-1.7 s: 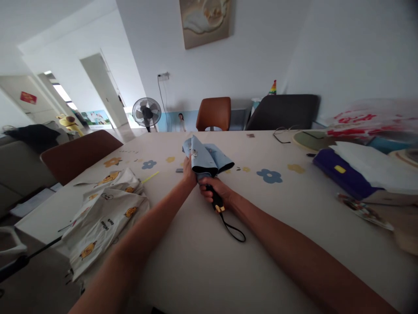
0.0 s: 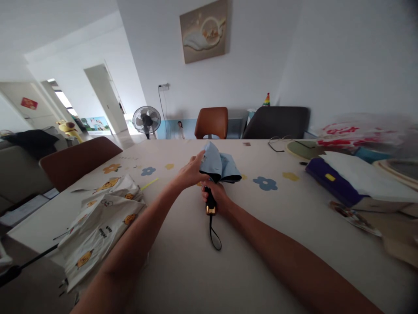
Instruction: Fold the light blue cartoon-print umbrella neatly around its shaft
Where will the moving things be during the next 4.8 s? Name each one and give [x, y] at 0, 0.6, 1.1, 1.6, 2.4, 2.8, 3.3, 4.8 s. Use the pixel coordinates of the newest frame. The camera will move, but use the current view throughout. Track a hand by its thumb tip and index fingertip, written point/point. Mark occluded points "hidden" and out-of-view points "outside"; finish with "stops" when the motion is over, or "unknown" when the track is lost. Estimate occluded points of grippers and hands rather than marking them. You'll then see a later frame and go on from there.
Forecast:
light blue cartoon-print umbrella: [214, 168] [213, 168] [211, 168] [212, 168] [211, 171] [210, 170] [198, 171] [199, 173]
left hand: [207, 177]/[203, 150] [200, 171]/[203, 149] [188, 162]/[199, 159] [186, 160]/[196, 154] [192, 178]/[195, 176] [190, 179]/[193, 178] [180, 152]/[180, 154] [178, 161]/[182, 168]
right hand: [202, 182]/[204, 184] [200, 183]/[203, 187] [200, 183]/[203, 184] [199, 183]/[202, 187] [209, 172]/[207, 182] [204, 176]/[203, 185] [195, 184]/[200, 195] [192, 187]/[198, 194]

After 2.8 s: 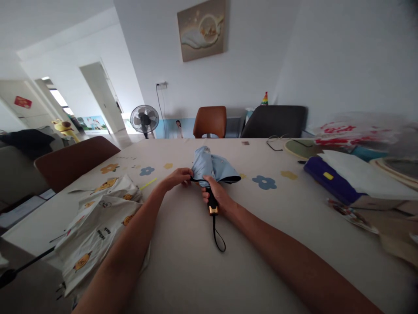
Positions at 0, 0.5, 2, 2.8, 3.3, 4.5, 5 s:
light blue cartoon-print umbrella: [209, 170] [197, 171] [198, 173] [205, 170] [201, 173] [200, 172] [204, 173]
left hand: [189, 179]/[192, 178] [180, 151]/[179, 154] [177, 161]/[181, 167] [205, 166]/[195, 156] unknown
right hand: [204, 176]/[203, 184] [194, 184]/[199, 195] [192, 187]/[197, 194] [196, 187]/[200, 194] [193, 190]/[197, 196] [192, 189]/[190, 189] [192, 190]/[196, 193]

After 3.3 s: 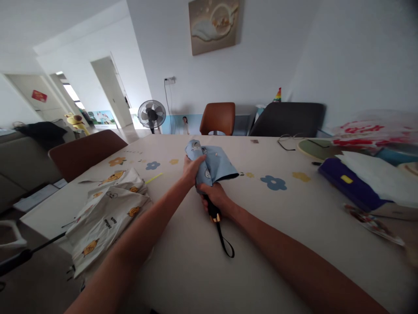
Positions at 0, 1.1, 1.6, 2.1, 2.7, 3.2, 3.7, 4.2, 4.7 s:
light blue cartoon-print umbrella: [208, 169] [206, 169] [211, 169] [221, 167] [220, 169] [214, 168] [211, 171] [208, 169] [206, 170]
right hand: [198, 187]/[203, 193] [198, 186]/[196, 185] [198, 186]/[202, 189] [205, 184]/[202, 193] [200, 184]/[205, 191] stops

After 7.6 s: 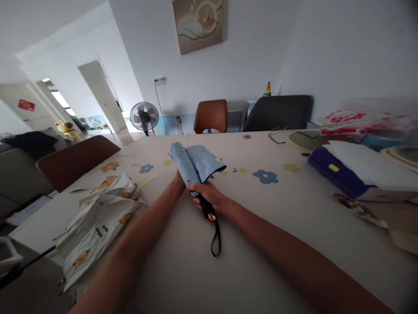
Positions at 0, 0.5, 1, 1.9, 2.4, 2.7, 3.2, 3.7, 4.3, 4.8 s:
light blue cartoon-print umbrella: [195, 168] [208, 164] [208, 162] [209, 169] [205, 168] [204, 168] [202, 169] [195, 170] [190, 172] [195, 172]

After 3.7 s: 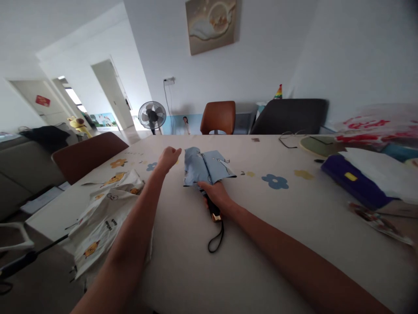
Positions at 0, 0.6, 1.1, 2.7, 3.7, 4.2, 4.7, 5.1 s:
light blue cartoon-print umbrella: [203, 171] [198, 173] [202, 172] [205, 173] [205, 171] [209, 169] [211, 165] [216, 171]
left hand: [181, 151]/[179, 156] [181, 154]/[179, 155] [186, 156]/[187, 163] unknown
right hand: [199, 183]/[204, 189] [196, 186]/[200, 192] [197, 184]/[201, 192] [198, 188]/[200, 194] [195, 188]/[197, 190] [213, 178]/[207, 174] [198, 187]/[201, 192] [198, 186]/[201, 191]

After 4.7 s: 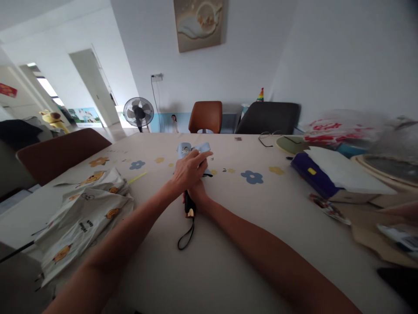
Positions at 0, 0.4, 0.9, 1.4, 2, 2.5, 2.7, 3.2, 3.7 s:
light blue cartoon-print umbrella: [193, 161] [198, 167] [189, 167] [185, 167] [184, 168] [186, 169] [185, 170] stops
left hand: [206, 160]/[211, 153] [192, 154]/[198, 155] [172, 161]/[177, 163] [164, 169]/[171, 164] [173, 170]/[175, 160] [183, 157]/[177, 148] unknown
right hand: [181, 183]/[183, 188] [180, 182]/[183, 187] [181, 178]/[183, 182] [187, 167]/[184, 181] [178, 183]/[181, 190] [177, 186]/[181, 190] [177, 187]/[181, 190] [177, 184]/[180, 188] [177, 181]/[176, 186]

